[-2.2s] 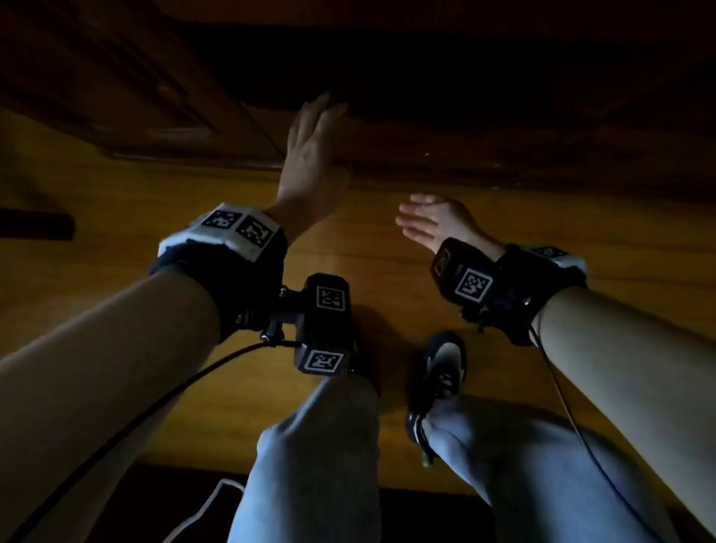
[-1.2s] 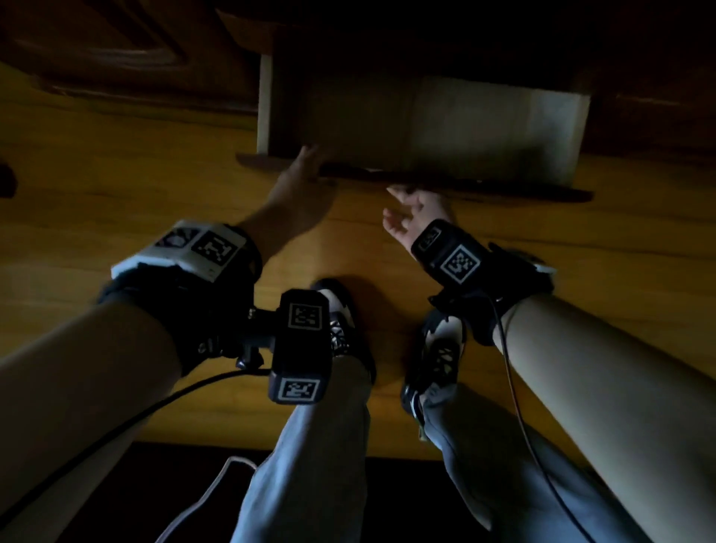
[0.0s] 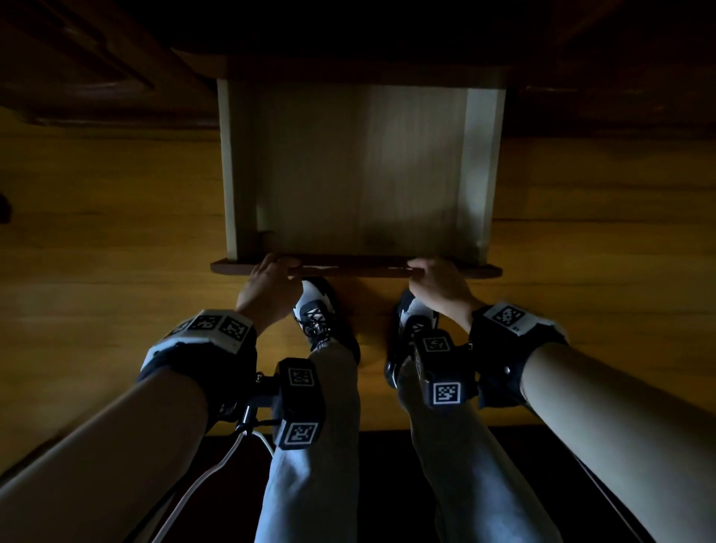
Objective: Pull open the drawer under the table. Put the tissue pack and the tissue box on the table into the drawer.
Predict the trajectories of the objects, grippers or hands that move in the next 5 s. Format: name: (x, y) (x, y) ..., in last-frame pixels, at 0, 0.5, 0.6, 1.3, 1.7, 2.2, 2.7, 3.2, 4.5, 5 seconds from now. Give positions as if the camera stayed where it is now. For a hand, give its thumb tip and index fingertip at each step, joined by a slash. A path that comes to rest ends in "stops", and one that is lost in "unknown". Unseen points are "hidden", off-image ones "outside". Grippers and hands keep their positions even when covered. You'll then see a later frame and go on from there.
left hand: (294, 281)/(301, 259) (294, 283)/(312, 263) (262, 254)/(283, 235) unknown
right hand: (412, 280)/(404, 264) (412, 260)/(399, 260) (412, 225)/(390, 228) unknown

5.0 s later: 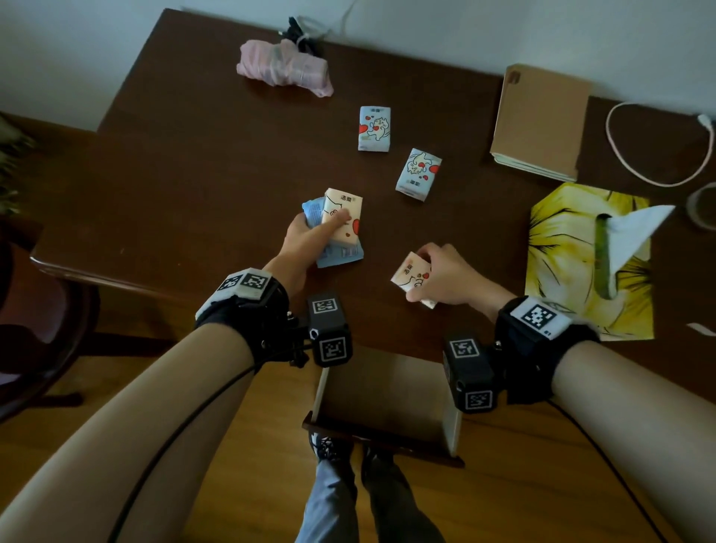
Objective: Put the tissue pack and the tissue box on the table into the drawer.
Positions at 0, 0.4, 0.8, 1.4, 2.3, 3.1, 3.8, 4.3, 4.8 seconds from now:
flat blue wipes packet: (332, 238) (327, 231) (326, 229) (295, 208) (298, 226) (309, 370) (336, 428) (346, 400) (344, 390)
beige pocket tissue pack: (341, 216) (334, 206) (333, 205) (294, 181) (292, 197) (306, 344) (346, 421) (357, 396) (347, 397)
pale pink pocket tissue pack: (415, 278) (433, 179) (405, 170) (373, 111) (338, 171) (404, 359) (388, 432) (380, 402) (371, 394)
blue pocket tissue pack: (418, 174) (418, 174) (423, 158) (377, 126) (347, 150) (392, 346) (376, 433) (372, 408) (361, 402)
blue pocket tissue pack: (375, 128) (375, 128) (375, 128) (375, 128) hidden (377, 355) (373, 437) (367, 408) (357, 403)
left hand: (350, 211)/(332, 216) (338, 200)/(327, 209) (337, 200)/(327, 209) (298, 176)/(296, 183) (296, 194)/(296, 201) (314, 349)/(320, 343) (352, 425)/(344, 416) (358, 398)/(344, 384) (349, 400)/(347, 391)
right hand: (408, 296)/(417, 257) (425, 164)/(441, 171) (389, 162)/(431, 167) (354, 97)/(379, 104) (320, 174)/(342, 170) (386, 360)/(383, 337) (378, 435)/(380, 423) (370, 395)/(370, 398) (363, 388)/(363, 392)

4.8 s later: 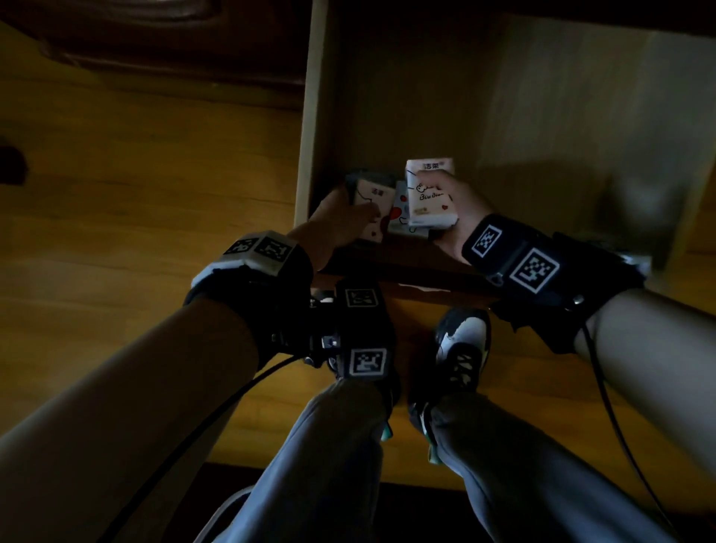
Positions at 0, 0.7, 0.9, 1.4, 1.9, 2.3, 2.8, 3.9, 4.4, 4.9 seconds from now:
beige pocket tissue pack: (374, 209) (357, 235) (353, 242) (355, 249) (342, 245) (342, 249) (343, 233) stops
pale pink pocket tissue pack: (432, 191) (430, 196) (418, 210) (402, 235) (390, 238) (383, 238) (391, 238) stops
blue pocket tissue pack: (407, 213) (417, 225) hidden hidden hidden hidden hidden hidden hidden hidden
left hand: (378, 211)/(371, 197) (344, 211)/(355, 158) (359, 203)/(375, 160) (369, 221)/(363, 206) (349, 211)/(362, 194) (349, 207)/(360, 188) (333, 217)/(344, 205) unknown
right hand: (411, 179)/(413, 186) (406, 190)/(414, 191) (400, 205)/(403, 202) (396, 226)/(405, 211) (387, 216)/(406, 200) (382, 215)/(403, 202) (415, 235)/(407, 223) unknown

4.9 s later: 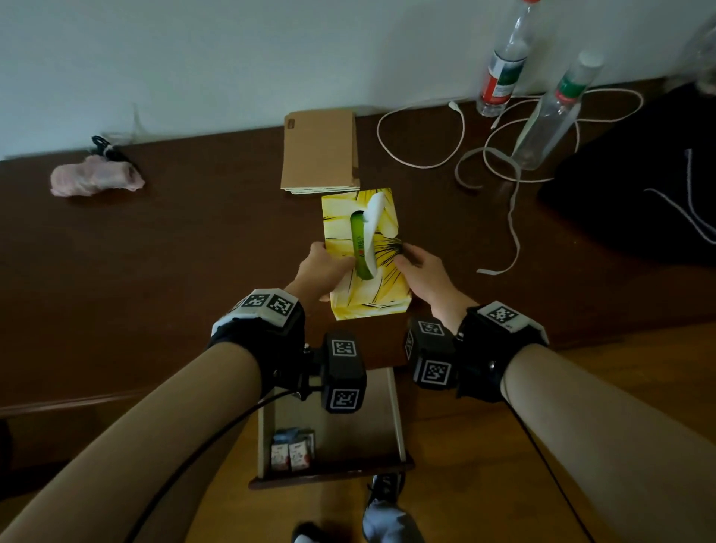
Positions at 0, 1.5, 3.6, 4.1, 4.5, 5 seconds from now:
yellow tissue box: (365, 252) (274, 502) hidden (356, 423) (355, 440) (361, 443)
left hand: (356, 256)/(329, 250) (248, 530)/(256, 468) unknown
right hand: (395, 254)/(400, 240) (313, 478)/(329, 471) unknown

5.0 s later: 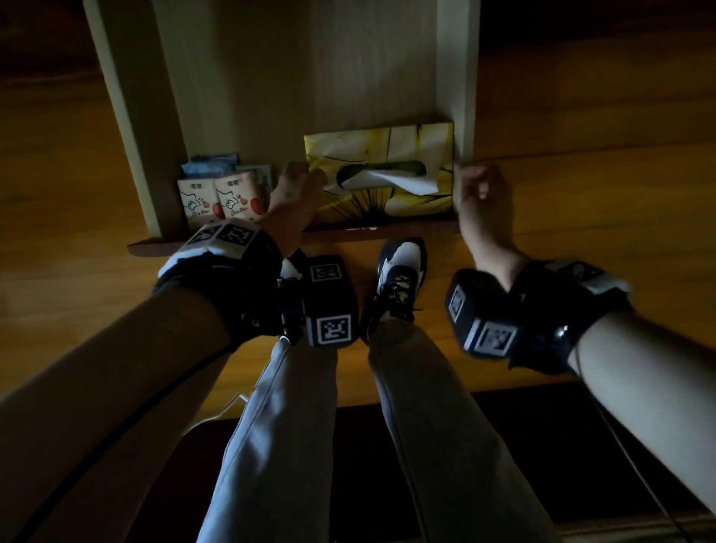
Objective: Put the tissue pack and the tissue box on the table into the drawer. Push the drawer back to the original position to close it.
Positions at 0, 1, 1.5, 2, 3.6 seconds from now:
wooden drawer: (296, 106) (297, 110) (302, 118) (292, 60) (301, 2)
left hand: (326, 171)/(327, 183) (250, 234)/(274, 254) (250, 228)/(271, 240) (226, 150)/(247, 155) (218, 68)/(190, 8)
right hand: (469, 187)/(460, 176) (419, 212)/(411, 222) unknown

